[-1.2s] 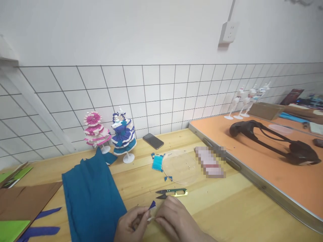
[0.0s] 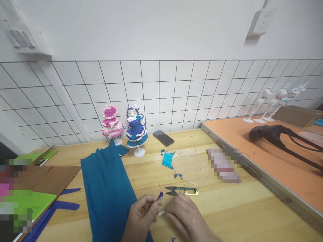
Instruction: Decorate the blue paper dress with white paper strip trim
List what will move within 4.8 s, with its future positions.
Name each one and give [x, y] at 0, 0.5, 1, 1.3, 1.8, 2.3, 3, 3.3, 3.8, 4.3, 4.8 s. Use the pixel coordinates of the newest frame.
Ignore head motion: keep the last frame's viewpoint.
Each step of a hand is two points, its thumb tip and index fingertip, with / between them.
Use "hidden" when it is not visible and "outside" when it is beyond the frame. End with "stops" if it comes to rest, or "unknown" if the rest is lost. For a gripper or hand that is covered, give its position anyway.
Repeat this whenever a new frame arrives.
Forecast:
small dark blue paper piece: [160, 196] [167, 205] [164, 201] [162, 200] [157, 194] [160, 200] [157, 198] [159, 200] [155, 195] stops
roll of thin white tape strip: hidden hidden [174, 231] [174, 231] [173, 223] [168, 232] [170, 219] [170, 230] [173, 220] [171, 229] [173, 232]
left hand: [159, 203]/[161, 206] [162, 211]/[165, 212] [158, 205]/[162, 207] [161, 202]/[160, 206] [159, 199]/[157, 203] [161, 203]/[160, 205] [159, 201]/[156, 207] [160, 203]/[158, 208] [156, 199]/[155, 204] [158, 203]/[156, 208] [157, 201]/[156, 204]
right hand: [169, 213]/[165, 215] [169, 211]/[168, 215] [167, 215]/[162, 217] [166, 215]/[162, 217] [170, 210]/[170, 184] [162, 217]/[154, 216] [167, 228]/[160, 227] [165, 220]/[158, 216] [170, 237]/[168, 241] [160, 213]/[170, 223] [156, 215]/[154, 214]

